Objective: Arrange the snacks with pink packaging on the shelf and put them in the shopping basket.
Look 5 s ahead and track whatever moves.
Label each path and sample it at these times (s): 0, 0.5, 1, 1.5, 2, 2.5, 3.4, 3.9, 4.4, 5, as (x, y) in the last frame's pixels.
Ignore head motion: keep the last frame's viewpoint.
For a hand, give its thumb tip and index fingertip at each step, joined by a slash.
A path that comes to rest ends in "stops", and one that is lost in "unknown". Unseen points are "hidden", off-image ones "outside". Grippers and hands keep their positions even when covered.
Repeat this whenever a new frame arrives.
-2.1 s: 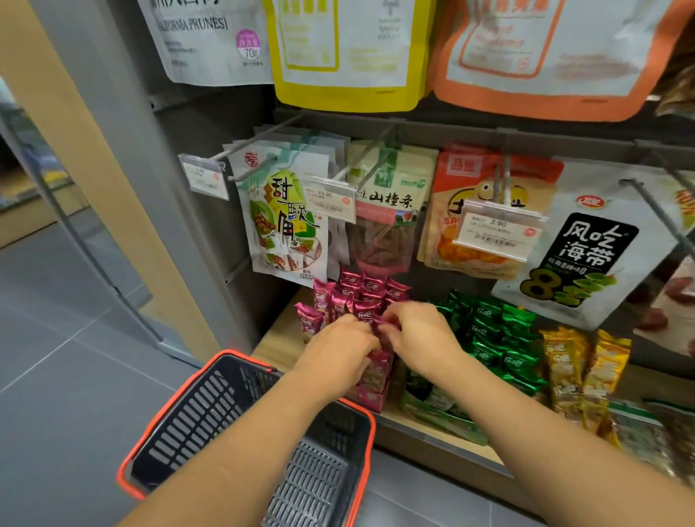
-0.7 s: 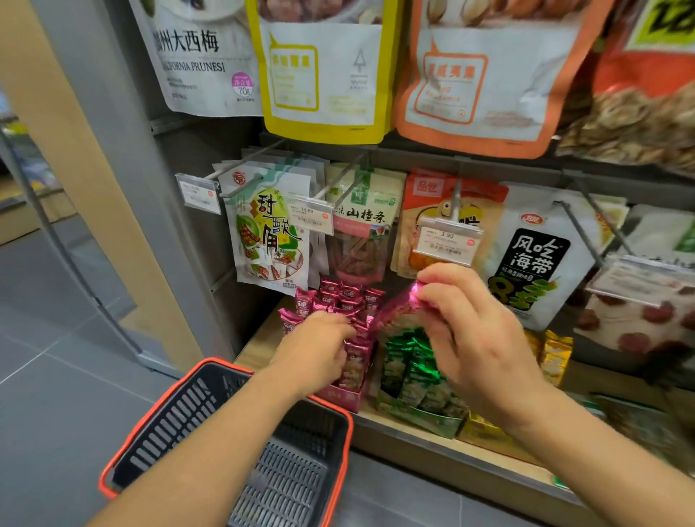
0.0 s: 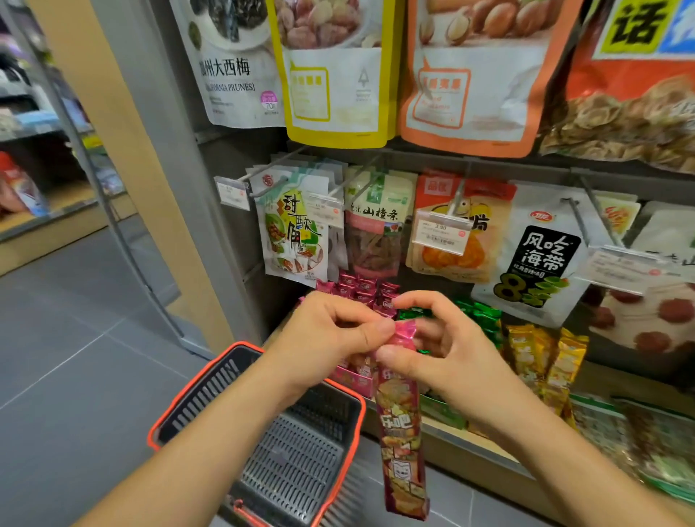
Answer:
long pink snack packet: (401, 418) (420, 404) (401, 388) (382, 359) (367, 346) (406, 345) (402, 361) (391, 369) (393, 366) (413, 337)
left hand: (397, 329)/(402, 336) (364, 311)/(367, 306) (355, 274)/(364, 285) (352, 261)/(345, 252) (379, 286)/(373, 284) (419, 376)/(409, 358) (323, 360)/(336, 311) (317, 332)/(326, 313) (312, 303)/(307, 304) (327, 321)/(323, 328)
right hand: (379, 356)/(389, 308) (382, 314)/(360, 334) (374, 330)/(361, 317) (376, 327)/(364, 341) (388, 311)/(357, 315) (431, 300)/(427, 290) (439, 376)/(431, 362) (430, 401)/(418, 375) (423, 409)/(421, 375) (446, 356)/(435, 313)

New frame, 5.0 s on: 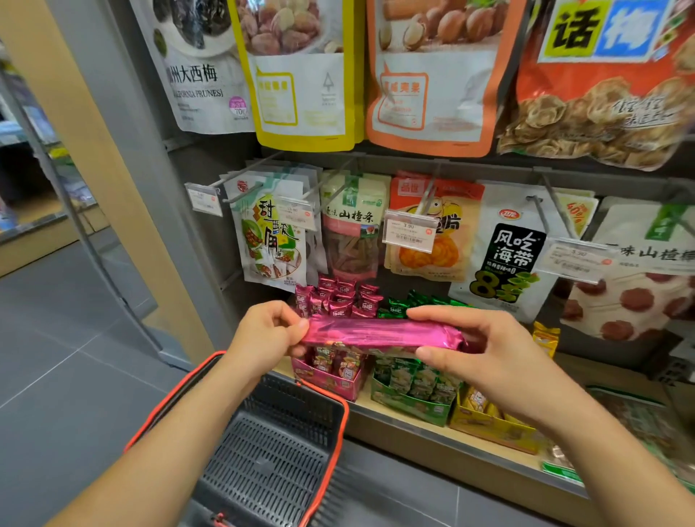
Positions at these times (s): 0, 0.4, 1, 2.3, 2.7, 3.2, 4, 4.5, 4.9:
long pink snack packet: (386, 335) (408, 336) (446, 289) (362, 309) hidden hidden hidden hidden hidden
long pink snack packet: hidden hidden hidden (356, 284) (356, 284) (361, 291) (373, 383) (346, 375) (309, 359)
left hand: (303, 324)/(299, 331) (338, 328)/(340, 335) (358, 322)/(371, 290) (331, 337)/(355, 303) (336, 343)/(354, 302) (360, 345)/(361, 303) (396, 330)/(410, 310) (331, 303)/(332, 267) (277, 258)/(304, 263)
right hand: (414, 351)/(404, 309) (438, 313)/(426, 314) (470, 301)/(464, 278) (367, 307)/(365, 299) (367, 306)/(357, 302) (369, 295)/(369, 286) (419, 299)/(416, 292) (325, 336)/(316, 325) (299, 329)/(294, 331)

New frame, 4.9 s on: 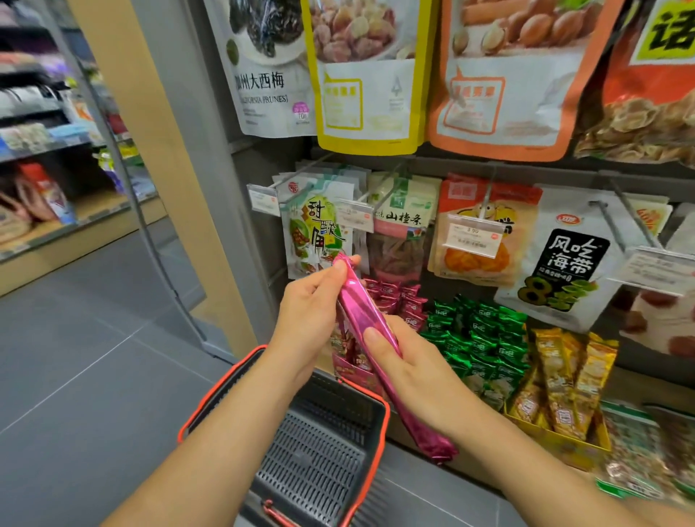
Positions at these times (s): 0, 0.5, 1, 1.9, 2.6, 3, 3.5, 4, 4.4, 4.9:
long pink snack packet: (389, 359) (375, 344) (372, 326) (371, 327) (368, 318) (409, 350) (479, 313) (468, 335) (478, 330) (488, 321)
left hand: (344, 259)/(369, 264) (321, 265)/(336, 266) (314, 263)/(323, 273) (314, 262)/(330, 271) (372, 290)/(368, 287) (427, 358)/(420, 338) (394, 387)/(402, 352) (368, 364)/(378, 328) (371, 333)/(374, 326) (392, 318)/(387, 334)
right hand: (366, 328)/(357, 330) (356, 358)/(360, 317) (362, 372)/(371, 299) (396, 341)/(394, 351) (381, 332)/(374, 334) (428, 301)/(426, 287) (524, 280)/(515, 269) (523, 320)/(516, 305) (532, 328)/(521, 305) (529, 316)/(531, 300)

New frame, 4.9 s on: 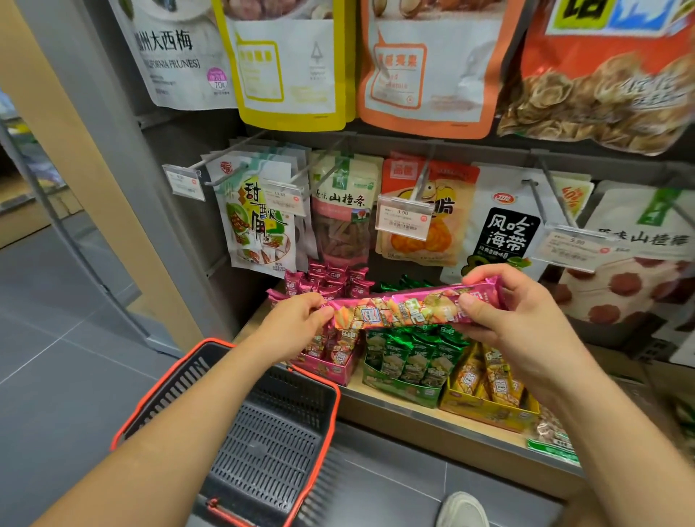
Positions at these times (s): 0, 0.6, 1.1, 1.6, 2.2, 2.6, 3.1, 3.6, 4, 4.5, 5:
long pink snack packet: (413, 308) (435, 283) (426, 266) (411, 268) (358, 283) (356, 295) hidden hidden hidden hidden hidden
long pink snack packet: hidden hidden hidden hidden (279, 300) (279, 300) (277, 298) (275, 296) (308, 304) (314, 371) (283, 376)
left hand: (331, 306)/(325, 323) (354, 266)/(354, 275) (376, 291)/(370, 268) (361, 304)/(355, 296) (333, 334)/(359, 304) (341, 325)/(350, 287) (295, 283)/(313, 273) (311, 328)/(316, 312) (287, 249)/(286, 256) (203, 282)/(210, 307) (223, 291)/(223, 291)
right hand: (457, 298)/(458, 283) (467, 277)/(477, 274) (443, 268)/(453, 257) (429, 271)/(427, 249) (356, 280)/(361, 269) (362, 289)/(359, 288) (331, 291)/(339, 283) (347, 317)/(346, 310) (291, 320)/(300, 278) (250, 354)/(248, 362) (245, 344)/(249, 350)

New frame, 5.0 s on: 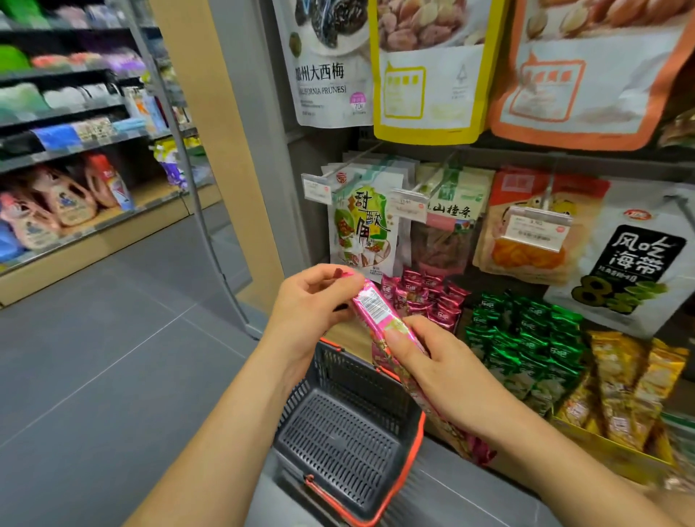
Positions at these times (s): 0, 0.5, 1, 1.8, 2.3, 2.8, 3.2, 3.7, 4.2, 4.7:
long pink snack packet: (413, 364) (378, 352) (381, 324) (440, 324) (434, 312) (394, 317) (397, 328) (418, 333) (444, 330) (417, 403)
left hand: (366, 281)/(368, 281) (325, 257)/(340, 270) (386, 292)/(385, 287) (405, 370)/(388, 344) (361, 358)/(358, 315) (293, 293)/(303, 280) (296, 307)/(313, 311) (341, 336)/(359, 322) (422, 377)/(408, 341) (433, 367)/(437, 323)
right hand: (386, 329)/(382, 336) (379, 348)/(366, 357) (398, 319)/(383, 361) (474, 277)/(465, 287) (472, 291)/(471, 286) (443, 352)/(449, 318) (439, 351)/(450, 332) (462, 330)/(466, 316) (458, 307)/(479, 299) (430, 340)/(419, 332)

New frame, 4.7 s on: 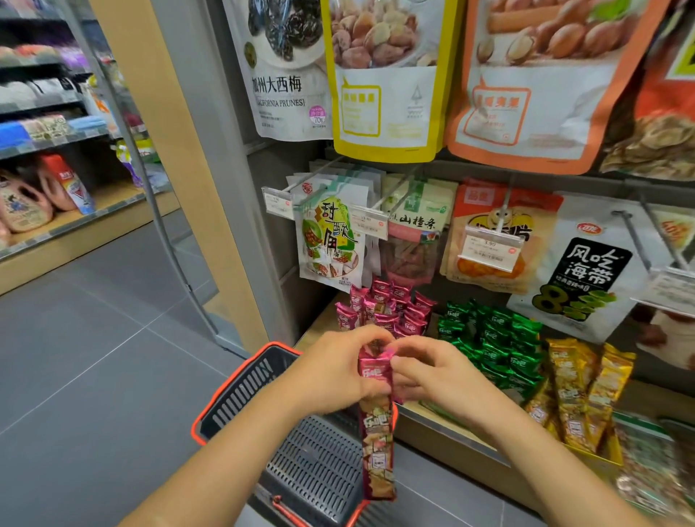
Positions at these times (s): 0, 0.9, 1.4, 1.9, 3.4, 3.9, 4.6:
long pink snack packet: (377, 426) (361, 333) (376, 352) hidden hidden hidden hidden
long pink snack packet: hidden hidden (390, 318) (401, 300) (386, 314) (398, 316) (399, 341)
left hand: (392, 389)/(397, 343) (361, 327)/(369, 303) (366, 341)/(382, 331) (377, 327)/(377, 314) (307, 317)/(309, 315) (351, 351)/(356, 309) (398, 331)/(399, 319)
right hand: (390, 361)/(378, 354) (388, 319)/(390, 312) (389, 309)/(388, 312) (418, 282)/(416, 280) (419, 319)/(434, 288) (412, 321)/(430, 292) (366, 362)/(369, 332)

